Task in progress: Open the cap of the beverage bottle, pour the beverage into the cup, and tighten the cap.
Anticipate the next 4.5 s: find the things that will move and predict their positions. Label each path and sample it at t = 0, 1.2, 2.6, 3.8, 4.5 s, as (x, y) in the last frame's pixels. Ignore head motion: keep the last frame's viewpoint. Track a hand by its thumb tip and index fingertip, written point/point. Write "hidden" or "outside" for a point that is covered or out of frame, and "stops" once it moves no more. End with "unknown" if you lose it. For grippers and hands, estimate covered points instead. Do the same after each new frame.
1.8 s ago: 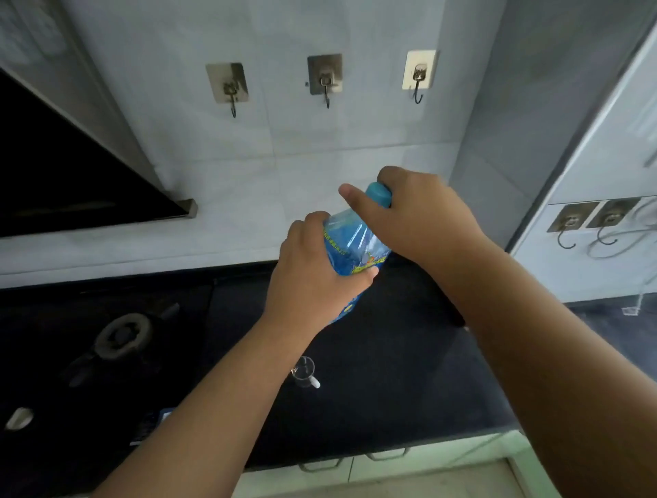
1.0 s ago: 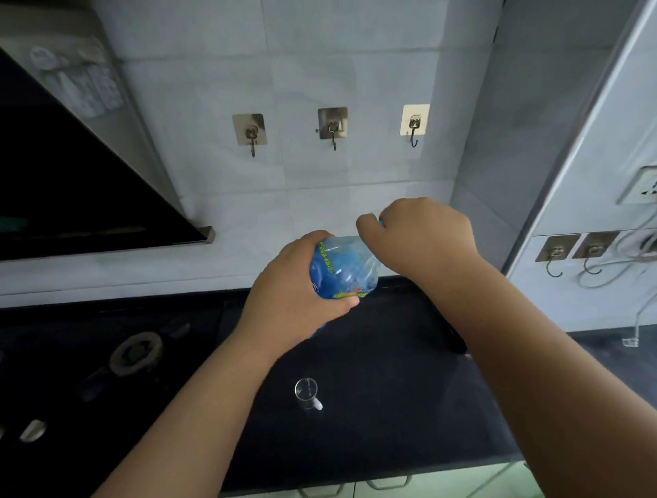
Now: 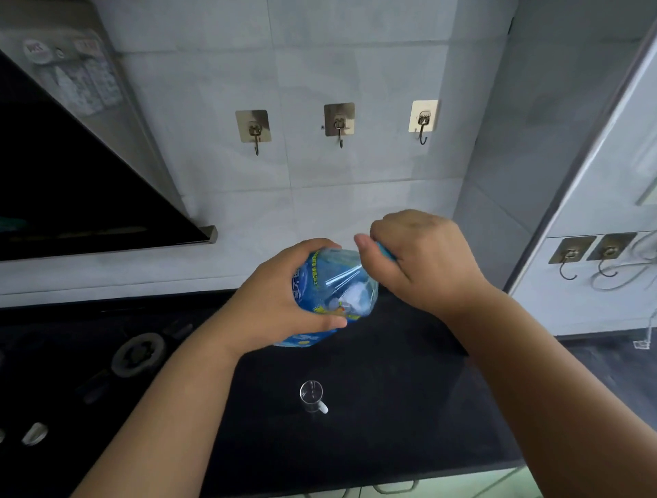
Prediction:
blue plastic beverage bottle: (326, 293) (327, 275) (348, 324) (365, 363) (362, 369)
light blue bottle cap: (386, 252) (361, 241) (393, 321) hidden hidden
left hand: (347, 323)/(338, 251) (338, 302)/(321, 246) (354, 337)/(342, 300) (325, 390)/(291, 376) (305, 407)/(298, 406)
right hand: (358, 228)/(389, 253) (354, 237)/(359, 238) (386, 332)/(389, 309) (366, 386)/(377, 337) (358, 391)/(374, 350)

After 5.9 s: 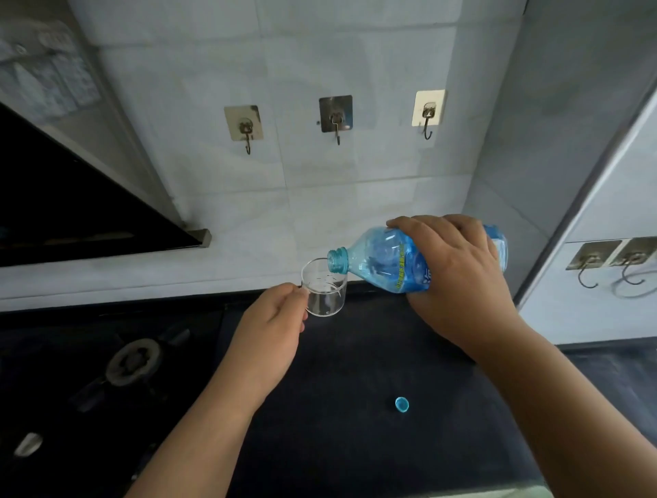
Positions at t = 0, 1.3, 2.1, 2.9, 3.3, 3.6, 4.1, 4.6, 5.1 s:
blue plastic beverage bottle: (416, 259) (416, 250) (417, 248) (401, 276) (379, 324) (368, 371) (357, 412) stops
small clear glass cup with handle: (323, 287) (316, 300) (312, 301) (311, 308) (321, 334) (320, 352) (326, 381) (336, 375) (335, 369)
left hand: (300, 288)/(300, 320) (300, 299)/(294, 329) (297, 300)/(293, 330) (296, 307)/(292, 334) (302, 327)/(312, 348) (305, 356)/(316, 375) (317, 395)/(324, 408) (325, 393)/(333, 404) (317, 401)/(319, 390)
right hand: (418, 284)/(397, 222) (417, 276)/(384, 225) (411, 278)/(381, 223) (401, 302)/(382, 242) (375, 352)/(392, 295) (368, 396)/(384, 349) (358, 435)/(370, 389) (359, 431)/(369, 386) (368, 444)/(371, 379)

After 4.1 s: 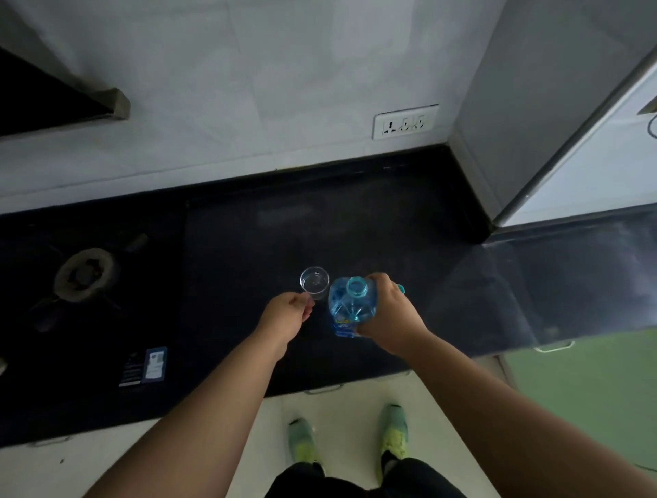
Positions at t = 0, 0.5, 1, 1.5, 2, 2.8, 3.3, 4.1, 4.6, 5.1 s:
blue plastic beverage bottle: (352, 306) (350, 303) (353, 303) (356, 301) (359, 297) (370, 288) (366, 281) (366, 280) (365, 277) (356, 272)
light blue bottle cap: (400, 290) (400, 290) (400, 290) (393, 288) (409, 271) (390, 263) (389, 251) (391, 254) (393, 249) (384, 243)
small clear glass cup with handle: (314, 282) (326, 272) (324, 267) (324, 267) (324, 267) (324, 267) hidden hidden hidden hidden
left hand: (305, 292)/(315, 304) (314, 288)/(324, 298) (306, 297)/(307, 286) (358, 326)/(351, 265) (362, 319)/(350, 270) (378, 313)/(373, 257) (373, 306)/(369, 259) (371, 305)/(372, 253) (369, 300)/(367, 246) (361, 297)/(356, 237)
right hand: (354, 329)/(365, 282) (355, 324)/(363, 278) (364, 335)/(366, 271) (395, 306)/(384, 285) (399, 275)/(401, 261) (387, 277)/(376, 255) (362, 243)/(392, 245) (371, 244)/(403, 264) (374, 237)/(407, 260) (367, 233)/(391, 253)

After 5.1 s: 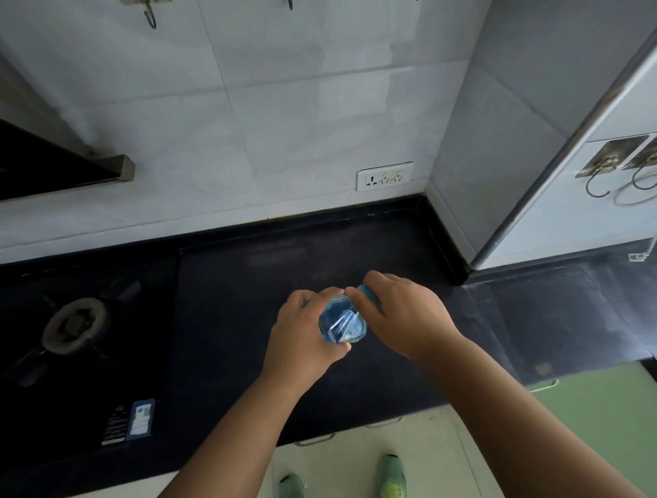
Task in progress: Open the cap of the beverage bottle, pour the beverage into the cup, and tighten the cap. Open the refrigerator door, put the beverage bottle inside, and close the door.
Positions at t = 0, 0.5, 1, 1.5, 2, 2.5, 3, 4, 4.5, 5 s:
blue plastic beverage bottle: (342, 320) (341, 319) (339, 326) (327, 321) (290, 285) (221, 302) (94, 401) hidden hidden hidden
light blue bottle cap: (366, 294) (369, 291) (365, 293) (354, 288) (261, 217) (182, 218) outside hidden hidden hidden
left hand: (347, 344)/(341, 287) (343, 341)/(341, 283) (342, 350)/(338, 289) (336, 347)/(326, 286) (289, 313)/(263, 233) (217, 332)/(201, 257) (94, 444)/(18, 372) unknown
right hand: (350, 285)/(374, 302) (352, 277)/(378, 302) (356, 276)/(378, 313) (332, 274)/(366, 306) (342, 296)/(319, 300) (271, 334)/(244, 327) (174, 389)/(151, 404) unknown

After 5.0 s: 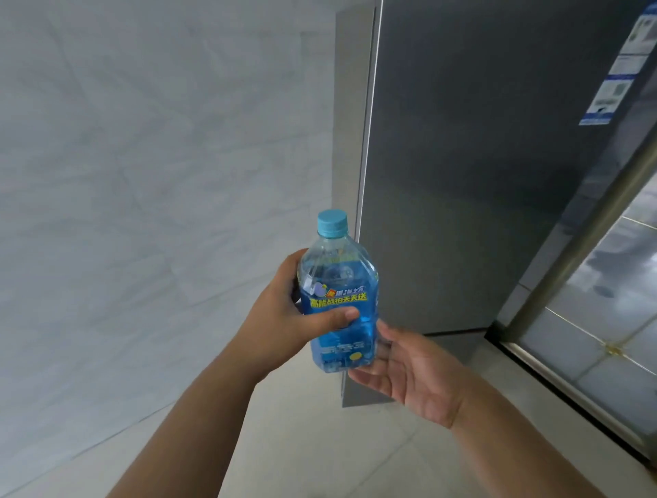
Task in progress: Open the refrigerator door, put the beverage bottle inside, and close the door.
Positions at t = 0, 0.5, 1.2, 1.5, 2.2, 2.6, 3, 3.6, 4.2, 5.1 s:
blue plastic beverage bottle: (338, 300) (319, 192) (324, 182) (321, 185) (373, 209) (451, 245) (510, 265) (596, 282) (598, 242) (420, 151)
light blue bottle cap: (333, 223) (319, 122) (324, 118) (321, 122) (388, 151) (483, 178) (563, 194) outside outside (427, 110)
dark gray upper refrigerator door: (472, 154) (472, 154) (467, 166) (466, 168) (489, 193) (578, 225) (618, 236) outside (580, 141) (580, 141)
left hand: (352, 314)/(327, 261) (333, 195)/(310, 160) (341, 179)/(312, 153) (335, 183)/(310, 156) (384, 213)/(373, 180) (459, 257)/(458, 217) (522, 279)/(523, 235) (616, 296)/(608, 249) (624, 255)/(608, 210) (428, 148)/(403, 134)
right hand: (374, 322)/(348, 327) (351, 210)/(338, 214) (364, 207)/(355, 191) (362, 211)/(354, 192) (398, 234)/(418, 196) (463, 272)/(492, 245) (519, 318)/(555, 280) outside (606, 271)/(625, 245) (427, 160)/(428, 148)

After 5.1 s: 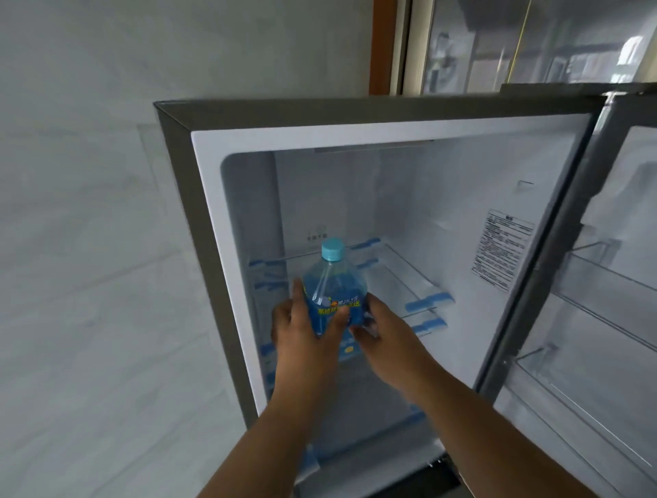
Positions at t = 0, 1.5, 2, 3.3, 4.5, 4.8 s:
blue plastic beverage bottle: (335, 303) (310, 274) (310, 274) (310, 274) hidden hidden
light blue bottle cap: (333, 249) (303, 221) (303, 221) (303, 221) hidden hidden
dark gray upper refrigerator door: (601, 318) (601, 318) (601, 318) hidden (421, 405) (386, 351)
left hand: (345, 307)/(303, 277) (405, 338)/(409, 315) outside outside outside (249, 452)/(233, 428)
right hand: (349, 319)/(346, 294) (419, 328)/(423, 303) outside unknown

